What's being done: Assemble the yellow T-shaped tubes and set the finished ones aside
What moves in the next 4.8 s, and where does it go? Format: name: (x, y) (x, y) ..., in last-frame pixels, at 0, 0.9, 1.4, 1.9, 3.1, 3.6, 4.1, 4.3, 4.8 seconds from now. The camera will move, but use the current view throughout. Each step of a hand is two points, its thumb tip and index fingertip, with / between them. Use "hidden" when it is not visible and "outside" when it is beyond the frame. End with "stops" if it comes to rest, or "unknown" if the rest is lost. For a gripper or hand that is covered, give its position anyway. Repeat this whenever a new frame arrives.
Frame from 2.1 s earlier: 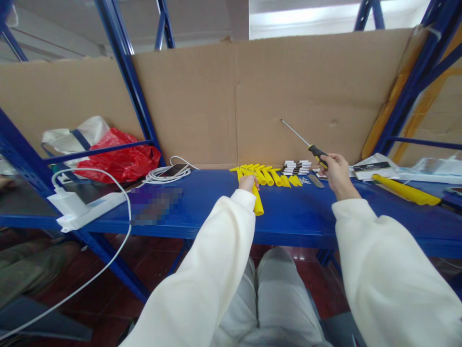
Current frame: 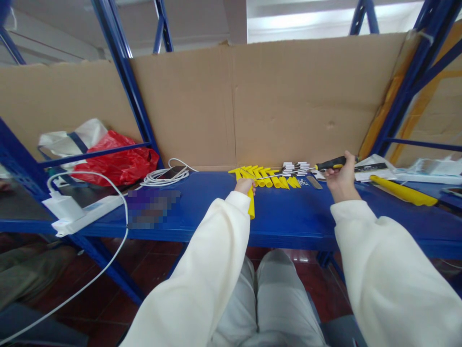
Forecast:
right hand: (344, 150)/(343, 162) (343, 151)/(343, 162) (341, 148)/(343, 161) (345, 150)/(336, 156) stops

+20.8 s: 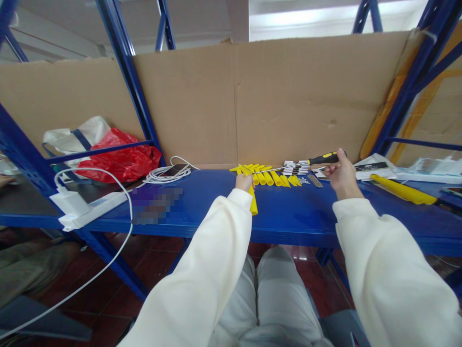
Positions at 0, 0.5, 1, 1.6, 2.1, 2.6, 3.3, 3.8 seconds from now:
black and yellow screwdriver: (310, 162) (309, 159) (314, 166) (293, 178) (291, 189) (291, 189) (310, 188) (310, 188)
right hand: (335, 146)/(339, 158) (338, 141)/(337, 157) (339, 152)/(340, 162) (310, 169)/(311, 173) (308, 178)/(312, 182) (289, 191)/(293, 190) (308, 185)/(308, 183) (312, 181)/(308, 182)

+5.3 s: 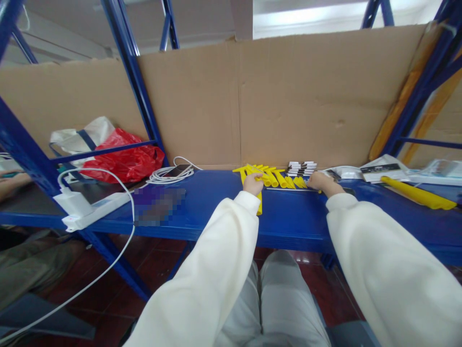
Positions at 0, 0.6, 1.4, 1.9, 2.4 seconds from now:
left hand: (261, 184)/(264, 175) (264, 184)/(267, 176) (273, 186)/(273, 175) stops
right hand: (303, 185)/(307, 183) (301, 177)/(298, 178) (276, 177)/(277, 179) (275, 178)/(278, 180) (277, 174)/(280, 173)

